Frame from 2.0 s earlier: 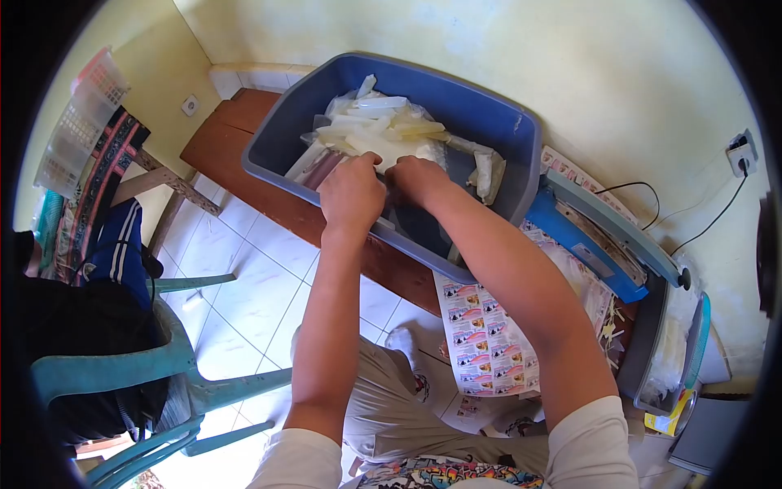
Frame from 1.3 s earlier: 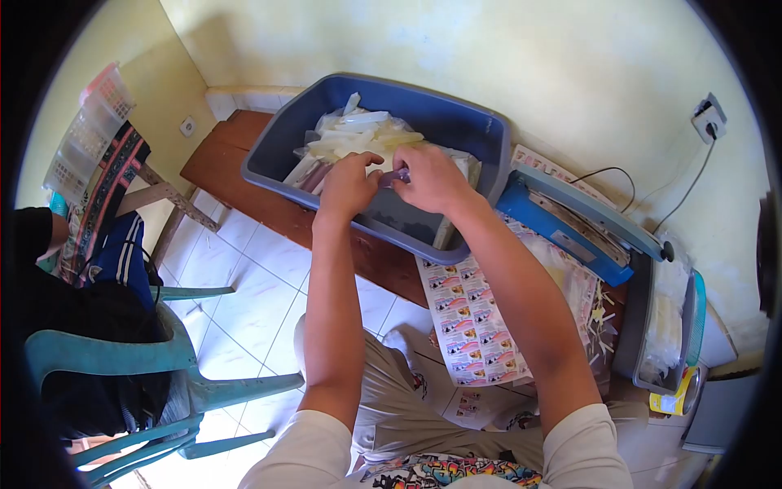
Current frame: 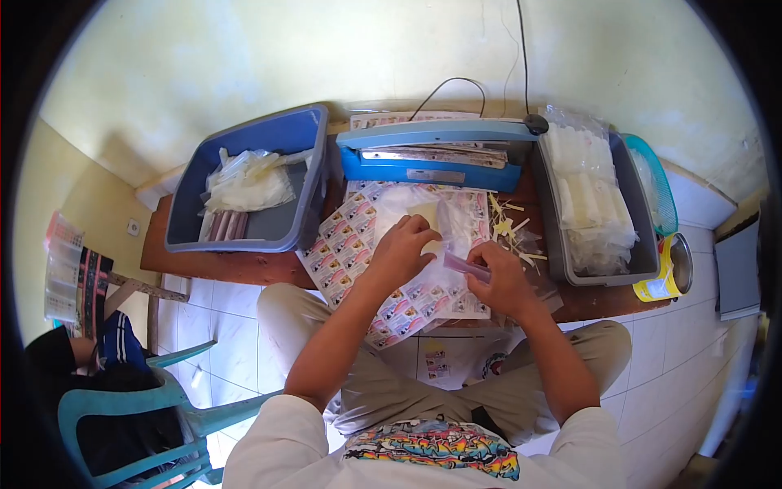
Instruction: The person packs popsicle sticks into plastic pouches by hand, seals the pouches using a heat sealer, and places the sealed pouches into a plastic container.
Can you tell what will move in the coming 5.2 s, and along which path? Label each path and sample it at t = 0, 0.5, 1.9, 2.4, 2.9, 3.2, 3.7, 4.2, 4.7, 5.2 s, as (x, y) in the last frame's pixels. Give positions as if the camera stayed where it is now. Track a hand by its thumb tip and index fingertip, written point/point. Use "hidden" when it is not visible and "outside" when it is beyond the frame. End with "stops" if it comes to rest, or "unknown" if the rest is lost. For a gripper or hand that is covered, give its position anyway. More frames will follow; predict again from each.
purple popsicle tube: (467, 267) (462, 251) (452, 222) stops
left hand: (431, 261)/(439, 238) (443, 243)/(447, 234) (430, 258)/(431, 229) (442, 248)/(444, 240) (433, 264)/(438, 234) (429, 255)/(427, 229) (405, 250)/(413, 228) (322, 216)/(331, 203) (223, 184)/(229, 174) (238, 202)/(241, 189)
right hand: (470, 277)/(473, 262) (454, 252)/(464, 245) (457, 251)/(464, 228) (452, 244)/(460, 224) (472, 260)/(459, 231) (459, 268)/(459, 236) (455, 265)/(453, 238) (402, 252)/(392, 216) (249, 183)/(239, 159) (258, 171)/(250, 164)

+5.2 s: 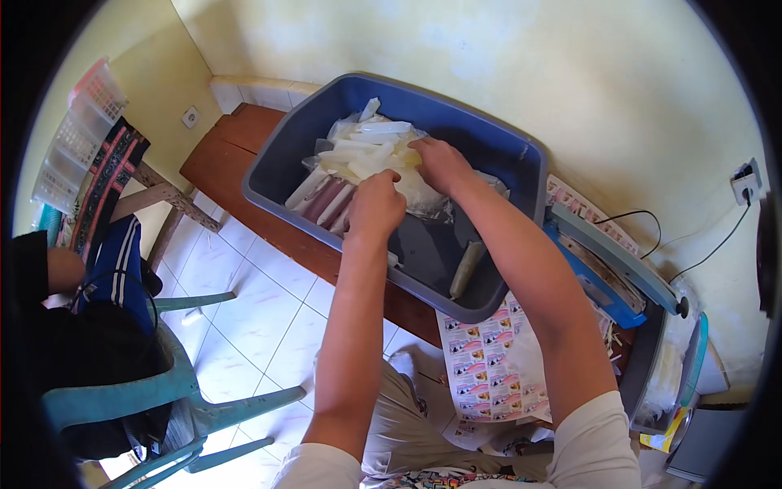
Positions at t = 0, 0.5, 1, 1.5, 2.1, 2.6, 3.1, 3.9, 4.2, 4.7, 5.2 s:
pale yellow popsicle tube: hidden (405, 157) (495, 203) (585, 371) (586, 404) (593, 375) (596, 357) (600, 344) stops
clear plastic pouch: (553, 333) (553, 333) (553, 333) (553, 333) (562, 335) (572, 335) stops
left hand: (388, 191)/(394, 175) (383, 185)/(389, 171) (481, 211)/(479, 184) (566, 368)/(582, 346) (565, 368)/(571, 362) (584, 377)/(586, 372) (577, 372)/(581, 367) (579, 371)/(582, 365) (593, 359)/(593, 354) (493, 237)/(489, 228) (372, 170)/(373, 160)
right hand: (421, 162)/(411, 145) (411, 164)/(410, 158) (496, 219)/(510, 206) (580, 375)/(594, 366) (580, 406)/(591, 400) (587, 376)/(597, 375) (577, 380)/(596, 367) (586, 372)/(601, 358) (590, 380)/(607, 363) (544, 333)/(557, 309) (404, 157)/(404, 137)

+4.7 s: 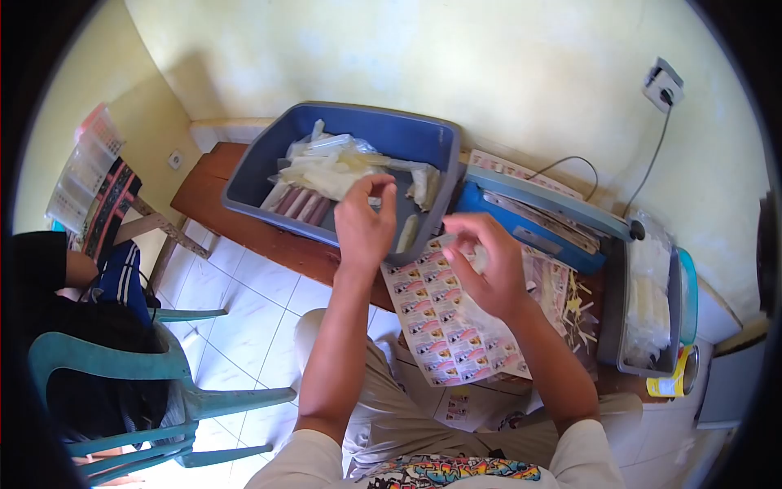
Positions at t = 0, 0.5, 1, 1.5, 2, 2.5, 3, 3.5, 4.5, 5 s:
white popsicle tube: hidden (327, 140) (327, 140) (329, 146) (423, 183) (542, 296) (547, 338) (528, 326) (503, 273) (503, 273)
left hand: (390, 186)/(388, 181) (316, 172)/(317, 165) (318, 186)/(316, 181) (319, 183)/(317, 175) (403, 182)/(401, 154) (526, 292)/(529, 275) (496, 323)/(509, 303) (509, 306)/(509, 301) (480, 311)/(486, 302) (506, 296)/(505, 284)
right hand: (449, 251)/(449, 223) (343, 159)/(341, 144) (337, 171)/(333, 159) (337, 152)/(337, 146) (426, 192)/(437, 182) (539, 302)/(550, 287) (541, 341)/(548, 329) (517, 327)/(527, 319) (496, 312)/(514, 301) (521, 320)/(530, 306)

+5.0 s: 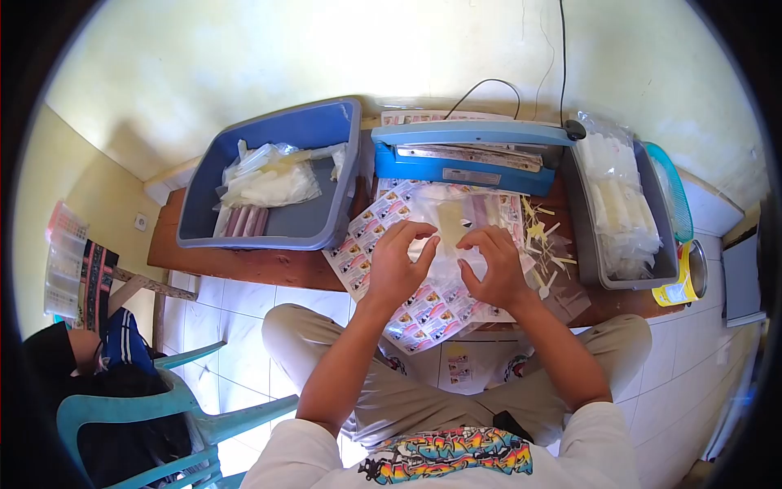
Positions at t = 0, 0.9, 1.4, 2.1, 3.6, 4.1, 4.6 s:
white popsicle tube: hidden hidden (255, 159) (243, 168) (456, 250) (433, 254) (421, 225)
left hand: (436, 242)/(431, 231) (237, 182)/(237, 175) (240, 196)/(244, 186) (236, 183)/(226, 169) (435, 251)/(439, 234) (420, 263)/(427, 240) (428, 271)/(424, 242)
right hand: (464, 262)/(465, 245) (259, 166)/(257, 148) (264, 167)/(256, 165) (238, 170)/(238, 161) (453, 259)/(464, 246) (439, 271)/(436, 251) (448, 270)/(445, 253)

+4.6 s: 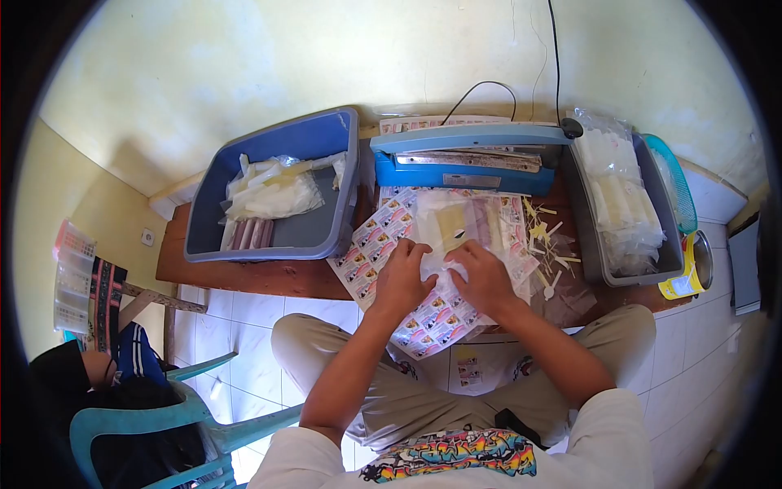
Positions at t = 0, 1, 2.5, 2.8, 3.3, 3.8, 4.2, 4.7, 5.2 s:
purple popsicle tube: (481, 221) (481, 221) (481, 221) (481, 224) (501, 210) (514, 200) (514, 191) (512, 186) (515, 183)
pale yellow popsicle tube: (494, 222) (494, 222) (494, 222) (496, 224) (511, 207) (521, 201) (520, 194) stops
white popsicle tube: (431, 226) (431, 226) (431, 226) (430, 227) (447, 204) (458, 197) (460, 194) (456, 192) hidden
white popsicle tube: (424, 233) (424, 233) (424, 233) (423, 231) (439, 208) (450, 196) (451, 192) (449, 190) hidden
clear plastic pouch: (462, 232) (465, 233) (468, 243) (467, 238) (482, 201) (491, 187) stops
left hand: (432, 277)/(427, 249) (427, 272)/(435, 242) (420, 280)/(424, 273) (419, 250)/(419, 248) (420, 172)/(419, 168) (434, 164)/(435, 162) (439, 152)/(442, 151) (439, 153)/(442, 151) (465, 189)/(470, 169)
right hand: (451, 276)/(448, 258) (512, 261)/(501, 243) (511, 271)/(512, 266) (517, 240)/(518, 235) (539, 168)/(531, 163) (546, 163)/(538, 160) (540, 156)/(536, 153) (532, 150)/(523, 147) (526, 164)/(525, 155)

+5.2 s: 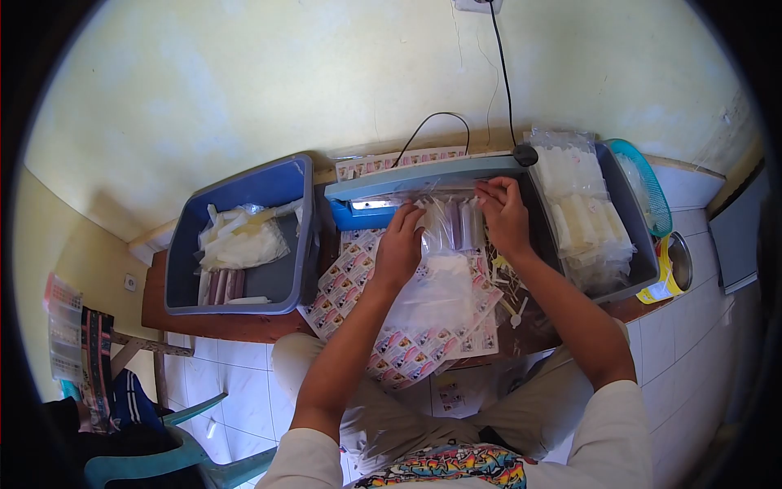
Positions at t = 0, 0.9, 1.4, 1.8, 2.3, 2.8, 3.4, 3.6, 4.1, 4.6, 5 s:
left hand: (421, 230)/(423, 210) (410, 225)/(400, 194) (411, 226)/(407, 197) (411, 226)/(403, 198) (410, 226)/(398, 197) (412, 226)/(409, 201) stops
right hand: (481, 197)/(479, 188) (463, 231)/(465, 189) (470, 227)/(474, 183) (472, 231)/(480, 189) (475, 226)/(473, 190) (516, 160)/(518, 135) (516, 156)/(518, 134) (517, 162)/(519, 139) (512, 192)/(517, 159) (513, 202)/(516, 162) (511, 208)/(520, 166)

